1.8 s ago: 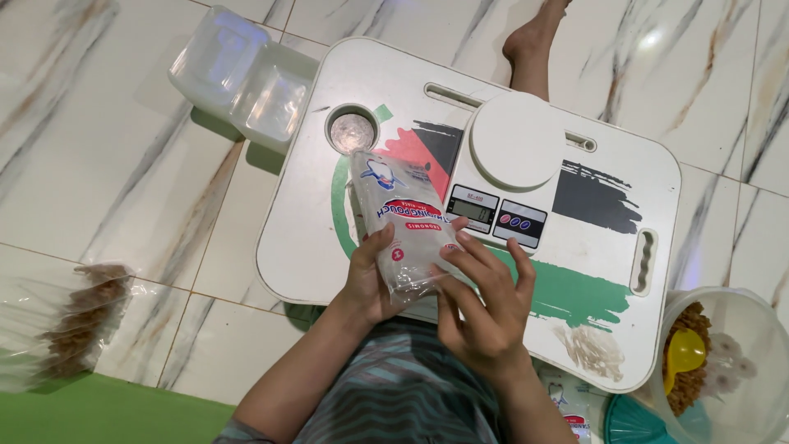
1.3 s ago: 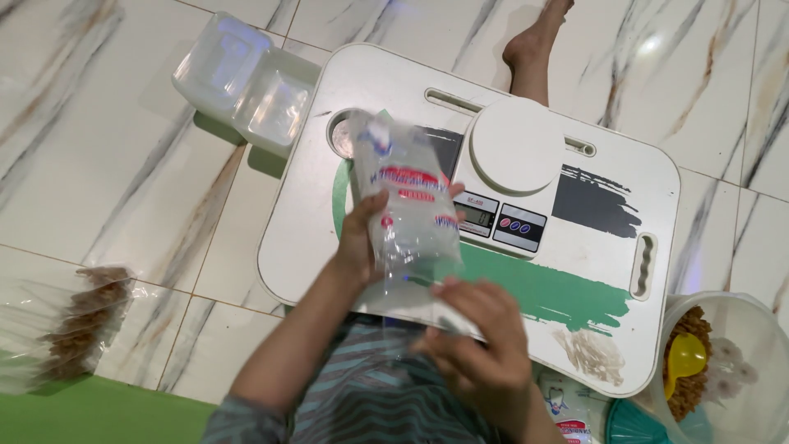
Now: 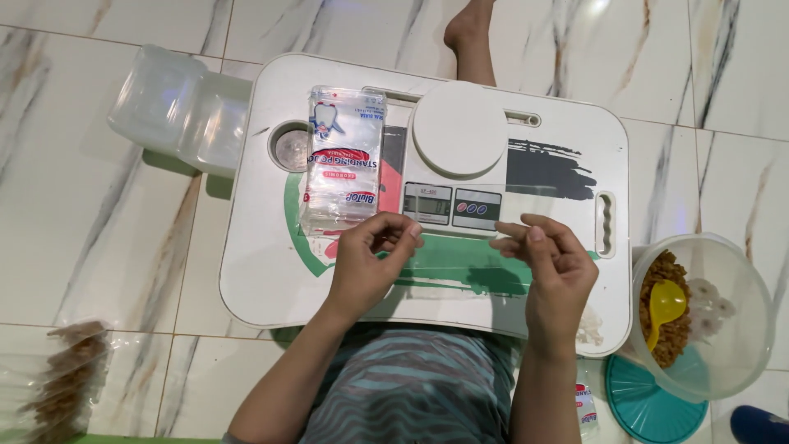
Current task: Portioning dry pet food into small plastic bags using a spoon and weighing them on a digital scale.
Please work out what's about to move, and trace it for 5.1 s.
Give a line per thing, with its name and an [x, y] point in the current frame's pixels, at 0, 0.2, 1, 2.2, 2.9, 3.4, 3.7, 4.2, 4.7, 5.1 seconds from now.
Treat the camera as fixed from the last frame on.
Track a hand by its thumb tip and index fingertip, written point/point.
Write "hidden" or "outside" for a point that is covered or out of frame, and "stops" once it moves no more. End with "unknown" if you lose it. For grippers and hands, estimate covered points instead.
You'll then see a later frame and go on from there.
small clear plastic pouch: [459, 228] [457, 247] [454, 234] [446, 224] [443, 231] [454, 238] [463, 255] [473, 262] stops
left hand: [417, 231]/[418, 230] [427, 236]/[428, 235] [449, 267]/[446, 239] [453, 251]/[442, 263] [440, 255]/[428, 271] [479, 281]/[463, 277] [407, 216]/[414, 202] [419, 252]/[428, 239] [423, 258]/[430, 245] [428, 271]/[436, 253]
right hand: [532, 229]/[527, 217] [495, 251]/[504, 236] [443, 276]/[457, 248] [456, 251]/[452, 254] [463, 244]/[462, 249] [453, 251]/[449, 221] [507, 277]/[497, 253] [533, 280]/[512, 253] [534, 281]/[511, 255] [530, 285]/[508, 258]

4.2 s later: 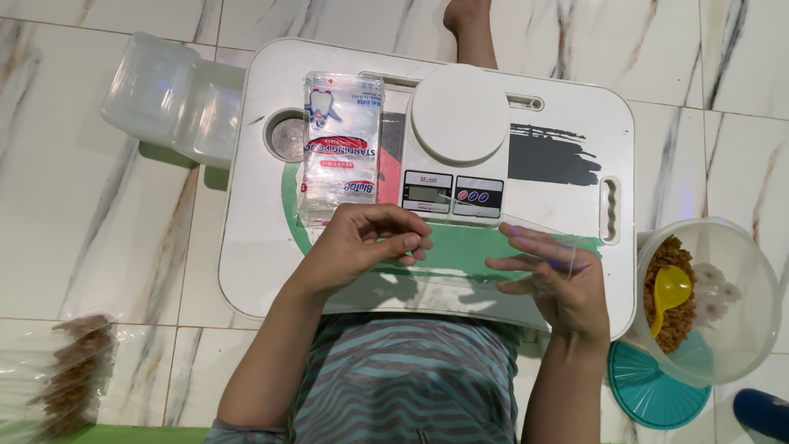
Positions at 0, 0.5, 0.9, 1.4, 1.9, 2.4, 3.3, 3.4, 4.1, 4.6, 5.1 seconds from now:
small clear plastic pouch: [475, 250] [475, 250] [476, 252] [476, 251] [469, 246] [467, 247] [462, 244] [461, 244] [461, 245] [459, 249] [455, 250]
left hand: [419, 242]/[428, 228] [423, 247]/[431, 234] [429, 261]/[436, 242] [428, 253]/[437, 233] [422, 222]/[414, 211] [434, 229]/[423, 213] [403, 217]/[414, 215] [401, 217]/[414, 212] [403, 217]/[399, 225] [399, 240]/[394, 244] [395, 237]/[387, 244]
right hand: [536, 269]/[515, 241] [538, 269]/[514, 243] [533, 274]/[510, 247] [534, 270]/[515, 244] [508, 265]/[505, 234] [495, 285]/[488, 248] [507, 276]/[492, 231] [499, 274]/[492, 233] [499, 263]/[488, 231] [498, 288]/[481, 243] [494, 286]/[479, 243]

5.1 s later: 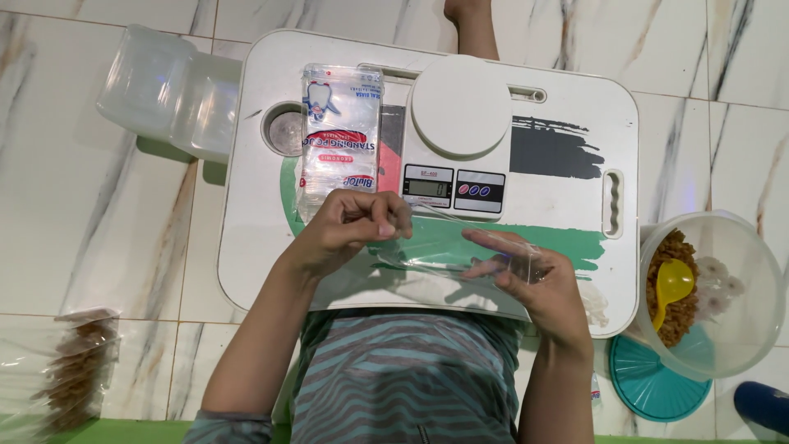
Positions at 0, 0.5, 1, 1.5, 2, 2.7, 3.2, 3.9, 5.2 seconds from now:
small clear plastic pouch: [455, 244] [454, 244] [456, 245] [457, 246] [456, 244] [451, 248] [448, 244] [469, 257] [504, 267]
left hand: [393, 232]/[386, 239] [394, 234]/[383, 240] [394, 232]/[384, 243] [393, 247]/[390, 249] [400, 209]/[400, 209] [398, 225]/[405, 217] [392, 210]/[400, 211] [455, 289]/[476, 211] [512, 292]/[507, 217]
right hand: [494, 281]/[479, 237] [494, 280]/[479, 235] [492, 280]/[480, 235] [497, 286]/[483, 241] [483, 265]/[485, 226] [487, 291]/[479, 242] [477, 285]/[474, 233] [467, 271]/[473, 235] [647, 302]/[663, 304]

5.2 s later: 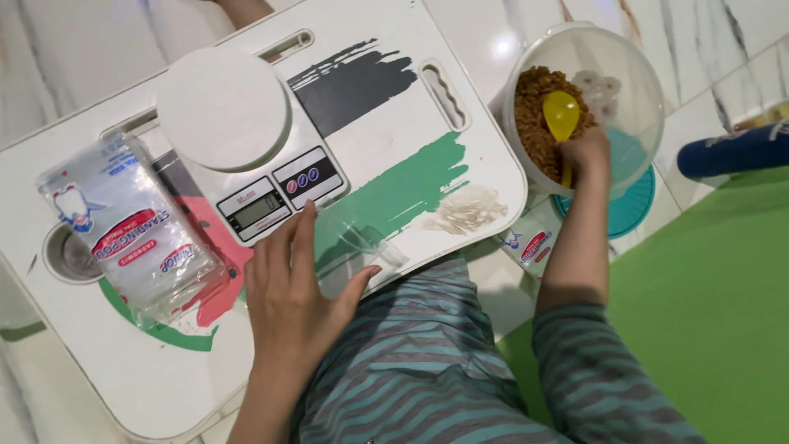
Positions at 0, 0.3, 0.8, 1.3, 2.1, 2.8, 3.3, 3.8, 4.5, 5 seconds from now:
small clear plastic pouch: [345, 250] [349, 251] [349, 257] [341, 249] [330, 237] [304, 247] [298, 248] [296, 240] [287, 248] [281, 251]
yellow plastic spoon: [562, 120] [595, 98] [563, 113] [576, 118] [498, 118] [295, 215] [272, 223] [295, 205] [572, 120] [592, 117]
left hand: [374, 264]/[310, 206] [376, 267]/[314, 207] [375, 275]/[310, 210] [365, 272]/[308, 209] [374, 261]/[309, 189] [344, 244]/[254, 207] [335, 244]/[249, 210] [341, 237]/[252, 205] [325, 260]/[250, 213] [324, 261]/[246, 219]
right hand: [556, 145]/[571, 136] [592, 123]/[608, 124] [570, 138]/[575, 142] [586, 144]/[598, 150] [559, 157]/[547, 140] [412, 229]/[395, 184] [393, 230]/[383, 194] [412, 227]/[406, 188] [576, 150]/[564, 155] [597, 150]/[587, 153]

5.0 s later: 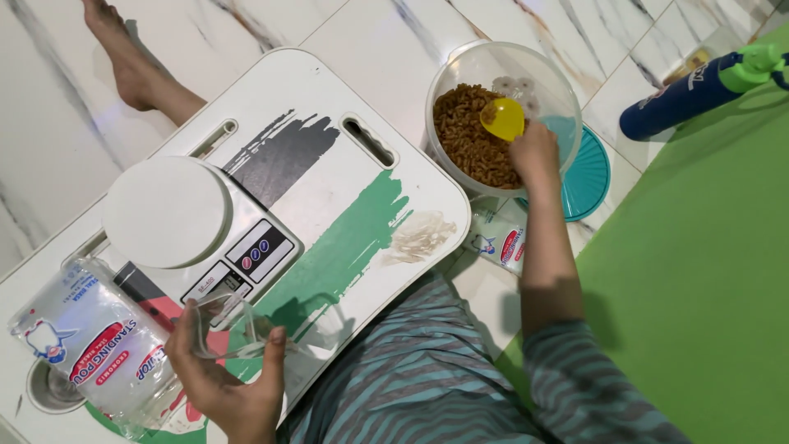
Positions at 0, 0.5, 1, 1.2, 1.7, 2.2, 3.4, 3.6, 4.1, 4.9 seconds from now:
small clear plastic pouch: [231, 328] [240, 326] [240, 327] [240, 327] [252, 324] [255, 323] [96, 183] [152, 164] [204, 157] [183, 224]
yellow plastic spoon: [504, 120] [502, 139] [498, 143] [499, 134] [319, 203] [226, 304] [479, 89] [495, 79] [488, 113] [471, 130]
left hand: [278, 325]/[188, 309] [282, 326]/[195, 307] [284, 326]/[198, 306] [285, 327]/[197, 304] [302, 316]/[203, 292] [299, 315]/[203, 299] [190, 193]/outside [231, 185]/[50, 157] [210, 190]/[156, 162] [184, 259]/[131, 219]
right hand: [525, 145]/[517, 150] [528, 157]/[531, 166] [528, 161]/[535, 160] [524, 152]/[535, 169] [404, 219]/[389, 193] [319, 302]/[300, 271] [538, 120]/[533, 112] [552, 110]/[547, 101] [522, 128]/[526, 129] [285, 86]/[265, 72]

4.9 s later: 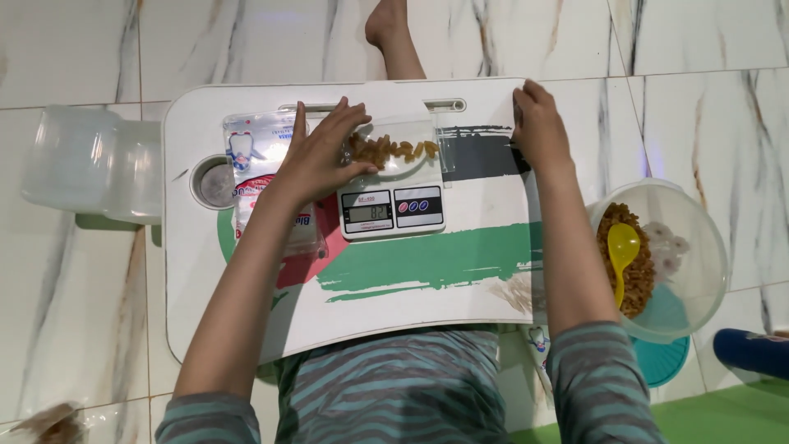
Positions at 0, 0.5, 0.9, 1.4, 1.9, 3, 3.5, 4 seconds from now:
small clear plastic pouch: [397, 149] [383, 149] [421, 122] [394, 116] [372, 125] [364, 124] [378, 118] [403, 118]
yellow plastic spoon: [623, 248] [623, 248] [623, 248] [626, 247] [644, 258] [659, 248] [607, 115] [449, 62]
left hand: [376, 172]/[369, 118] [435, 181]/[448, 101] [463, 155]/[423, 62] [421, 136]/[363, 64] [400, 173]/[360, 111] [404, 152]/[335, 94] [418, 147]/[373, 84] [443, 150]/[391, 79]
right hand: [521, 111]/[516, 91] [518, 127]/[514, 125] [598, 147]/[593, 134] [606, 263]/[634, 265] [651, 283]/[666, 288] [666, 285]/[677, 286] [661, 165]/[675, 154] [534, 99]/[533, 82]

